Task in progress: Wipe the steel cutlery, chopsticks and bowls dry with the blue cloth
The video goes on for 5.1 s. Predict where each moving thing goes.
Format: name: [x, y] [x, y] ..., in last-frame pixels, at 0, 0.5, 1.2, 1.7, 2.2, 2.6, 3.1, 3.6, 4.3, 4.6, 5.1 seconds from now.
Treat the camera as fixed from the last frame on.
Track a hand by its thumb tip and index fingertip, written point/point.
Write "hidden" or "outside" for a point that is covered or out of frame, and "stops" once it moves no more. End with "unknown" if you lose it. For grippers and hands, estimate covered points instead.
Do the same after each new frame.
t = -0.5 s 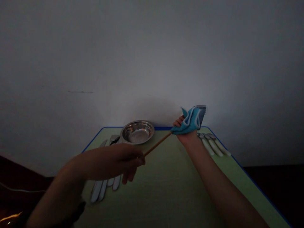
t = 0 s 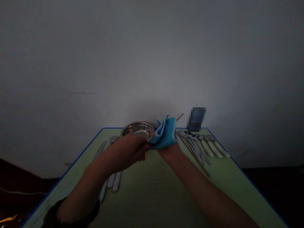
blue cloth: [183, 126] [177, 129] [182, 127] [193, 123] [185, 131] [159, 163] [159, 163] [159, 163] [155, 169] [151, 168] [151, 168]
wooden chopstick: [164, 132] [161, 141] [161, 140] [161, 149] [140, 125] [164, 124] [187, 150] [191, 151] stops
left hand: [149, 148]/[146, 157] [153, 153]/[146, 162] [147, 154]/[137, 164] [142, 171]/[135, 186] [122, 148]/[116, 161] [163, 151]/[161, 153] [171, 157]/[172, 157] [169, 158]/[171, 160] [139, 157]/[142, 154] [114, 150]/[110, 144] [122, 159]/[129, 151]

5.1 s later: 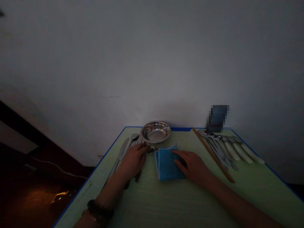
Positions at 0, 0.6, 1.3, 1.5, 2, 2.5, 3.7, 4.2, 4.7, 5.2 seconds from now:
blue cloth: [169, 163] [169, 163] [170, 171] [171, 168] [178, 151] [187, 142] hidden [182, 161] [183, 166] [181, 164]
long steel spoon: [128, 148] [130, 148] [139, 143] [149, 149] [151, 148] [162, 154] [167, 163] stops
left hand: [143, 153]/[149, 147] [131, 147]/[129, 152] [144, 143]/[141, 151] [152, 149]/[149, 158] [155, 150]/[155, 159] [162, 157]/[164, 161] [168, 162]/[169, 168] [170, 166]/[168, 176] [168, 169]/[162, 179] [169, 165]/[164, 175]
right hand: [176, 161]/[172, 152] [176, 161]/[172, 152] [176, 164]/[177, 160] [176, 161]/[177, 151] [190, 144]/[189, 146] [198, 140]/[199, 135] unknown

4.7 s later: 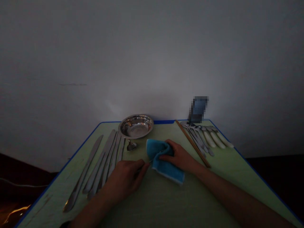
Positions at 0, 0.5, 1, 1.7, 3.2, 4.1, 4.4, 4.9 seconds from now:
long steel spoon: [148, 163] [148, 161] [149, 156] [148, 155] [148, 157] [145, 157] [149, 156] [147, 153]
left hand: [149, 167]/[142, 178] [149, 163]/[145, 174] [147, 159]/[147, 159] [146, 157]/[148, 157] [147, 157]/[148, 159] [139, 149]/[138, 149] [134, 148]/[136, 149] [143, 157]/[138, 152]
right hand: [160, 158]/[161, 149] [164, 146]/[165, 153] [166, 158]/[161, 153] [164, 147]/[170, 156] [165, 148]/[166, 154] [164, 156]/[162, 158] [166, 163]/[161, 159] [163, 151]/[161, 151]

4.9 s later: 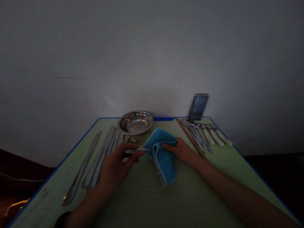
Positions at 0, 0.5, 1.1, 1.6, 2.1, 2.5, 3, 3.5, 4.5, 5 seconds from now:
blue cloth: [162, 154] [163, 156] [163, 154] [159, 157] [162, 156] [160, 158] [161, 157] [159, 158] [165, 148] [166, 142]
long steel spoon: [146, 149] [145, 151] [146, 147] [145, 147] [149, 146] [145, 149] [148, 146] [145, 148] [153, 152] [162, 149]
left hand: [142, 153]/[136, 148] [144, 155]/[139, 151] [141, 149]/[135, 146] [141, 150]/[138, 146] [141, 149]/[140, 150] [141, 149]/[140, 150] [139, 147]/[137, 151] [139, 147]/[137, 151] [146, 158]/[146, 166] [154, 165]/[151, 175]
right hand: [162, 148]/[160, 147] [160, 154]/[159, 151] [162, 152]/[159, 146] [163, 141]/[171, 153] [163, 152]/[161, 152] [161, 146]/[168, 155] [163, 151]/[163, 151] [163, 143]/[171, 154] [167, 138]/[166, 142] [170, 134]/[167, 132]

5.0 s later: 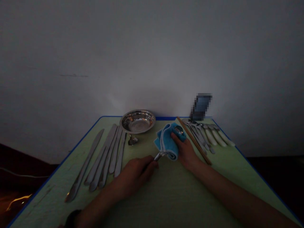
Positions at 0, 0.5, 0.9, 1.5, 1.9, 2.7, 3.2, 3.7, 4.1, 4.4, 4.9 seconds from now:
blue cloth: [169, 141] [165, 145] [167, 143] [165, 145] [165, 147] [166, 148] [165, 147] [165, 147] [167, 147] [169, 144] [163, 151]
long steel spoon: [164, 148] [163, 149] [159, 156] [157, 155] [157, 151] [157, 151] [157, 151] [156, 151] [159, 150] [162, 149] [162, 144]
left hand: [157, 164]/[153, 174] [156, 167]/[151, 178] [152, 167]/[142, 180] [152, 162]/[145, 175] [150, 160]/[144, 173] [150, 160]/[144, 173] [149, 159]/[144, 173] [149, 157]/[144, 171] [154, 161]/[150, 172] [154, 163]/[153, 174] [156, 163]/[155, 172]
right hand: [172, 134]/[169, 132] [170, 134]/[166, 134] [170, 136]/[168, 133] [170, 135]/[167, 134] [169, 137]/[167, 135] [169, 138]/[165, 135] [170, 136]/[165, 136] [172, 134]/[166, 135] [170, 136]/[167, 135] [171, 134]/[169, 133] [164, 142]/[162, 141]

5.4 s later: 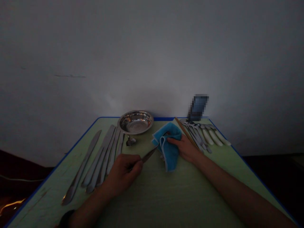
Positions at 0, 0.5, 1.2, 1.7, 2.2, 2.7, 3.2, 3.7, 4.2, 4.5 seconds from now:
blue cloth: [168, 145] [166, 151] [166, 151] [167, 152] [165, 152] [166, 155] [166, 153] [164, 153] [167, 157] [171, 165]
long steel spoon: [153, 151] [152, 148] [150, 147] [151, 148] [145, 141] [145, 139] [152, 152] [150, 149] [149, 153] [152, 156]
left hand: [143, 161]/[134, 175] [140, 150]/[136, 165] [138, 146]/[136, 163] [138, 148]/[136, 166] [126, 142]/[129, 161] [129, 144]/[132, 162] [143, 157]/[136, 172] [138, 150]/[134, 168] [139, 153]/[135, 171] [142, 152]/[136, 172]
right hand: [167, 139]/[166, 135] [163, 143]/[164, 138] [165, 141]/[164, 142] [166, 137]/[167, 146] [167, 138]/[164, 138] [166, 141]/[163, 141] [164, 142]/[166, 144] [167, 138]/[169, 146] [163, 146]/[165, 144] [161, 157]/[166, 153]

